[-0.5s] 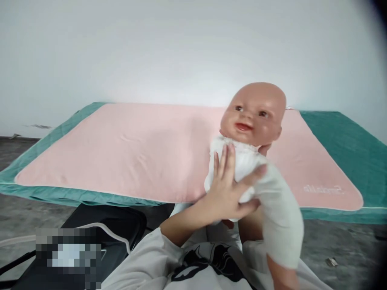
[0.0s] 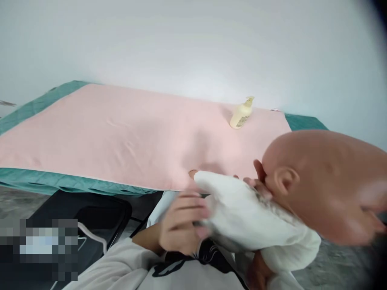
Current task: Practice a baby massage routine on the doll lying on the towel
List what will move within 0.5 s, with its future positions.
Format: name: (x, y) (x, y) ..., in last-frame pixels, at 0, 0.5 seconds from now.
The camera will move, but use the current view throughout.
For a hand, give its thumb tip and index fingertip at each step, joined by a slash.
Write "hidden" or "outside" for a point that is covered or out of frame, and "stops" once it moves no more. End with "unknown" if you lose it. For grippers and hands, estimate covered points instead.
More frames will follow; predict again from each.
baby doll in white outfit: (236, 205) (245, 261)

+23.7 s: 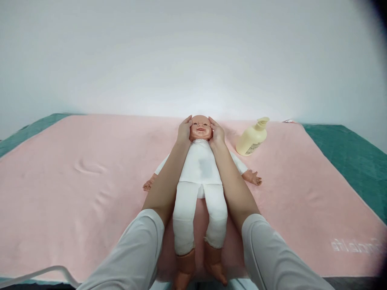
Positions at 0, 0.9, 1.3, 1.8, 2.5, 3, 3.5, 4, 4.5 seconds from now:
left hand: (193, 120)/(191, 115) (199, 122)/(195, 117) (197, 120)/(195, 115) (195, 119)/(192, 113) (199, 126)/(192, 120) (200, 135)/(191, 123) (199, 134)/(188, 122) (195, 132)/(187, 122) (197, 130)/(190, 121)
right hand: (208, 123)/(208, 117) (204, 122)/(209, 119) (207, 121)/(208, 119) (209, 124)/(209, 117) (202, 132)/(212, 121) (200, 137)/(210, 122) (201, 134)/(210, 122) (207, 129)/(211, 122) (204, 132)/(209, 121)

